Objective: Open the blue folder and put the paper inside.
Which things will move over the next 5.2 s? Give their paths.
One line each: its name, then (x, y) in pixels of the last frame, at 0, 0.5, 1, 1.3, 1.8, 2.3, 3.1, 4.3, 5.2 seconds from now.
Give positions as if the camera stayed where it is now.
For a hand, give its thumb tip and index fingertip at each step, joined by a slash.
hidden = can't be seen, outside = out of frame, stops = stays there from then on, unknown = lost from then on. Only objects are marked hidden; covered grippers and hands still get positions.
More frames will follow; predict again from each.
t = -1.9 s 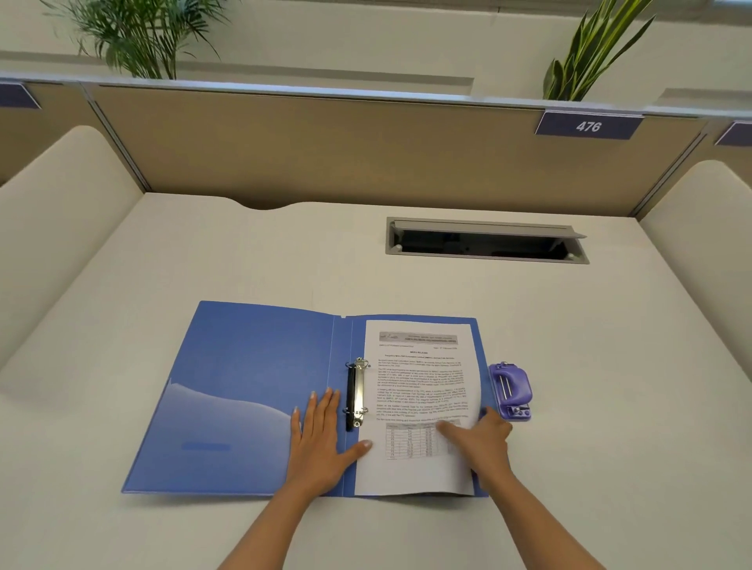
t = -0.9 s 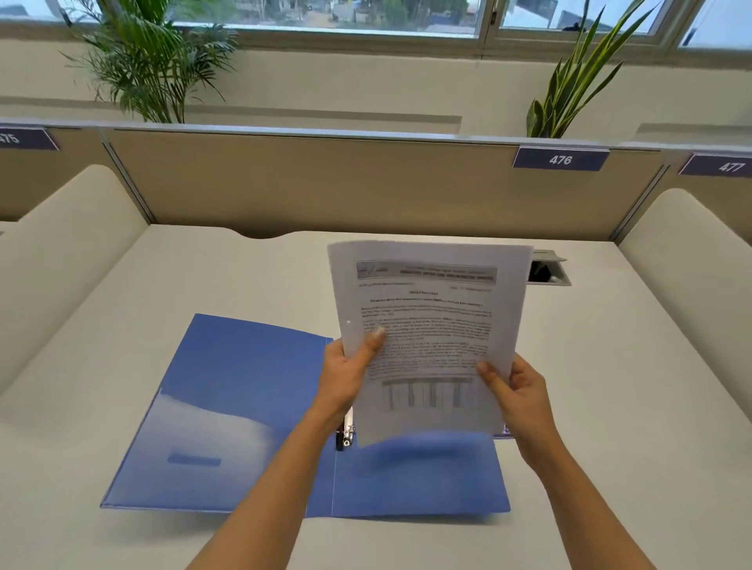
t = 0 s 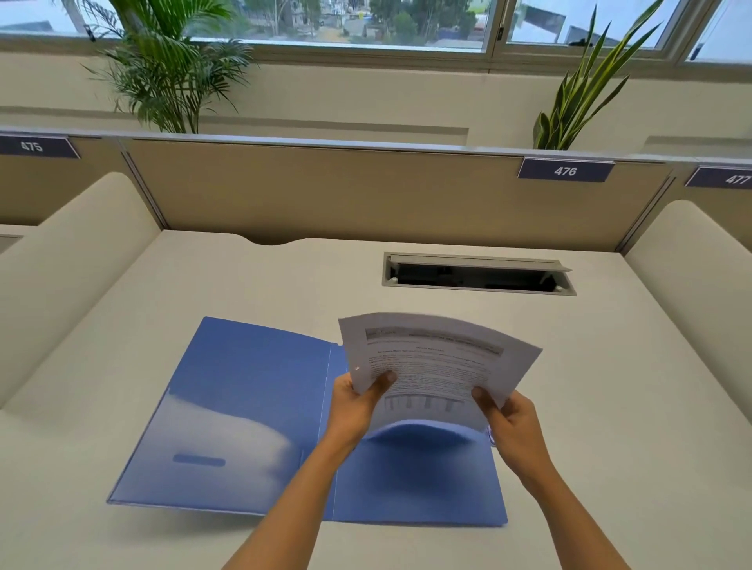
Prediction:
stack of printed paper sheets: (432, 374) (424, 364) (429, 393) (415, 401) (402, 400) (397, 401) (402, 405) (411, 430) (410, 436)
left hand: (391, 373)/(388, 360) (377, 362)/(375, 354) (355, 402)/(330, 367) (357, 405)/(329, 367) (358, 403)/(329, 365) (355, 402)/(333, 368) (353, 427)/(356, 446) (360, 436)/(361, 448) (359, 438)/(362, 446)
right hand: (475, 387)/(468, 379) (470, 377)/(463, 369) (467, 380)/(464, 382) (450, 380)/(446, 384) (430, 371)/(430, 382) (428, 368)/(428, 383) (428, 372)/(429, 382) (450, 414)/(455, 403) (446, 428)/(456, 408)

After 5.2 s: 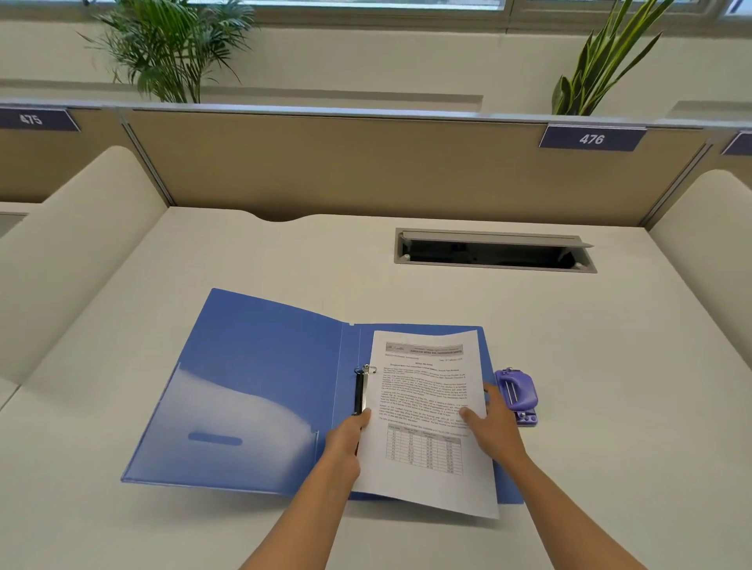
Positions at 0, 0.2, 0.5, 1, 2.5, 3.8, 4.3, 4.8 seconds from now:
stack of printed paper sheets: (425, 415) (426, 415) (429, 417) (434, 413) (413, 396) (432, 411) (422, 398) (414, 386)
left hand: (374, 417)/(377, 425) (375, 416)/(380, 423) (379, 418)/(376, 432) (384, 420)/(385, 433) (379, 421)/(385, 435) (418, 517)/(373, 425) (393, 488)/(364, 408) (359, 381)/(347, 358)
right hand: (462, 408)/(471, 388) (463, 409)/(473, 387) (463, 409)/(473, 390) (469, 398)/(476, 375) (427, 351)/(416, 329) (468, 413)/(490, 378) (459, 411)/(479, 383) (402, 367)/(400, 352)

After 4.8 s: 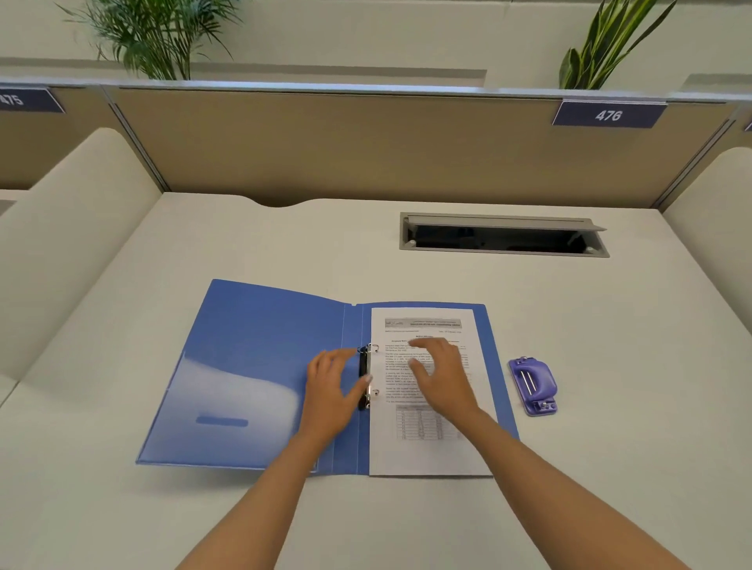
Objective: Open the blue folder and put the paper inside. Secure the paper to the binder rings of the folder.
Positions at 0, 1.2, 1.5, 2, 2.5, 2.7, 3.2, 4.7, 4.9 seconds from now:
stack of printed paper sheets: (428, 385) (428, 385) (428, 385) (428, 385) (428, 385) (428, 385) (433, 374) (423, 372) (403, 375)
left hand: (368, 374)/(355, 349) (357, 346)/(355, 356) (367, 376)/(360, 360) (390, 447)/(357, 399) (397, 434)/(363, 389) (397, 435)/(364, 389) (448, 460)/(443, 423) (338, 416)/(334, 424) (312, 425)/(312, 437)
right hand: (412, 359)/(410, 343) (383, 347)/(375, 349) (401, 395)/(410, 367) (436, 448)/(468, 398) (446, 426)/(491, 405) (448, 426)/(489, 400) (449, 426)/(473, 386) (451, 432)/(494, 400) (451, 435)/(496, 403)

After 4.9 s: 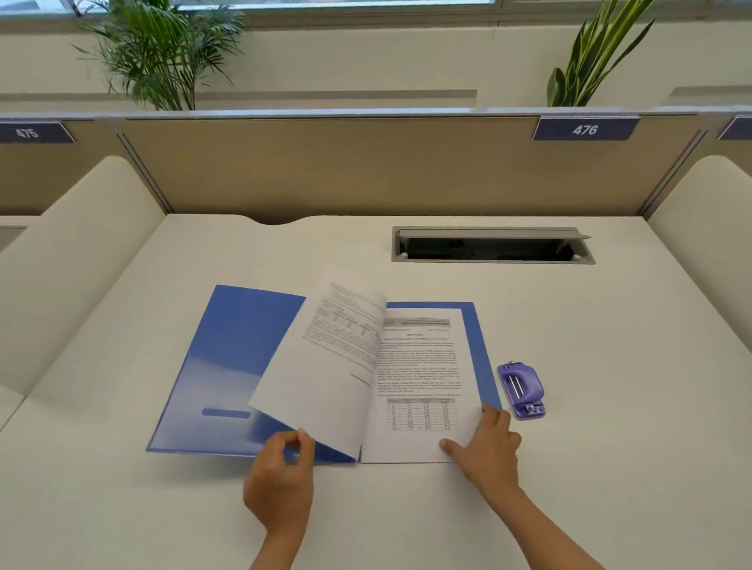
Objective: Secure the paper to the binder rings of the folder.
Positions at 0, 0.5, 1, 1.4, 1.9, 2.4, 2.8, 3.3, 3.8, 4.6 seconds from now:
stack of printed paper sheets: (388, 378) (373, 383) (376, 387) (377, 379) (370, 382) (364, 383) (363, 385) (315, 378) (305, 373) (330, 369)
left hand: (304, 431)/(304, 442) (275, 451)/(278, 466) (391, 392)/(392, 390) (379, 385)/(369, 411) (269, 395)/(262, 414) (248, 411)/(239, 421) (286, 421)/(228, 405) (265, 423)/(232, 418) (257, 367)/(268, 388) (321, 361)/(330, 385)
right hand: (441, 439)/(485, 408) (440, 438)/(482, 402) (428, 410)/(442, 375) (393, 431)/(401, 393) (441, 439)/(485, 413) (440, 444)/(483, 412) (447, 413)/(462, 408) (331, 387)/(333, 366) (276, 403)/(278, 381) (313, 347)/(325, 346)

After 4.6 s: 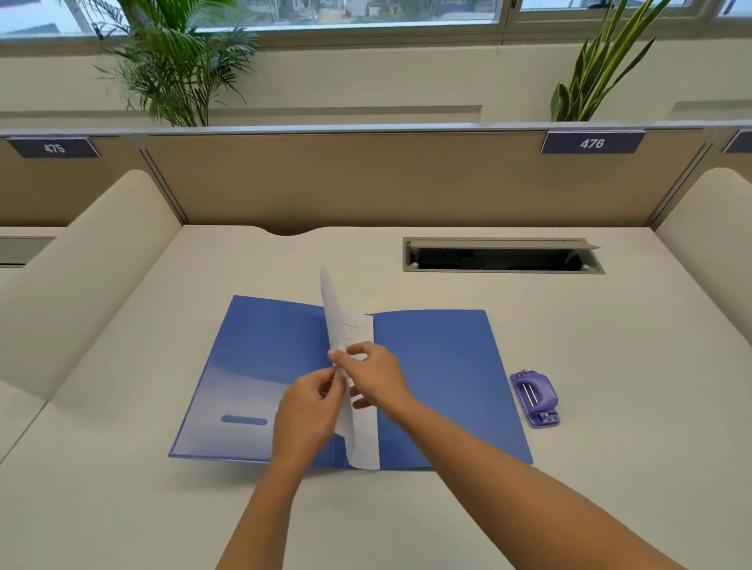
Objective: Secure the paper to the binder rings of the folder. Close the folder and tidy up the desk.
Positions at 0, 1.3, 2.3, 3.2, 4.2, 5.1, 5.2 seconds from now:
stack of printed paper sheets: (350, 374) (437, 389) stops
left hand: (341, 366)/(349, 390) (406, 469)/(396, 404) (406, 466)/(386, 424) (376, 378)/(364, 380) (392, 372)/(387, 367) (277, 347)/(256, 324) (254, 347)/(224, 326)
right hand: (333, 353)/(343, 352) (492, 398)/(492, 386) (464, 394)/(478, 374) (469, 416)/(484, 379) stops

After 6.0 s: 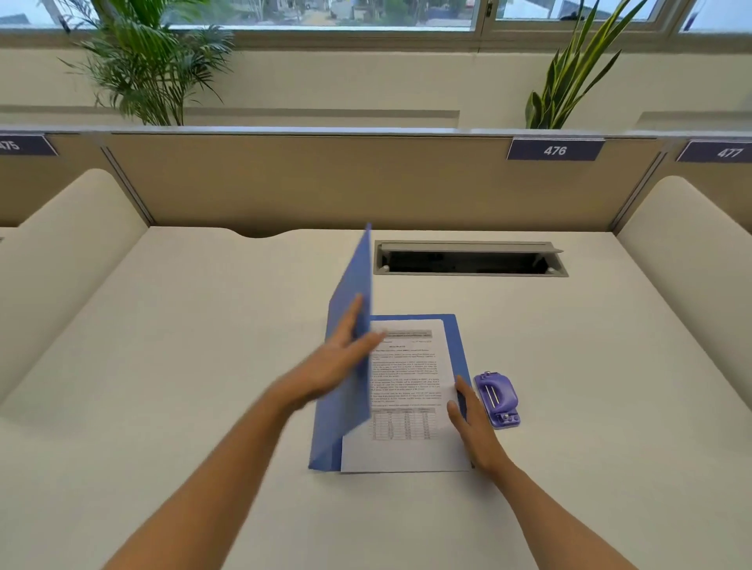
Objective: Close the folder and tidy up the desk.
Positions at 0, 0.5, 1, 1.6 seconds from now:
blue ring binder folder: (376, 382) (403, 385) (391, 389) (284, 369)
left hand: (380, 328)/(362, 291) (421, 429)/(415, 389) (407, 443)/(397, 413) (289, 417)/(287, 390)
right hand: (446, 400)/(455, 378) (476, 388)/(461, 395) (443, 446)/(445, 413) (323, 437)/(326, 393)

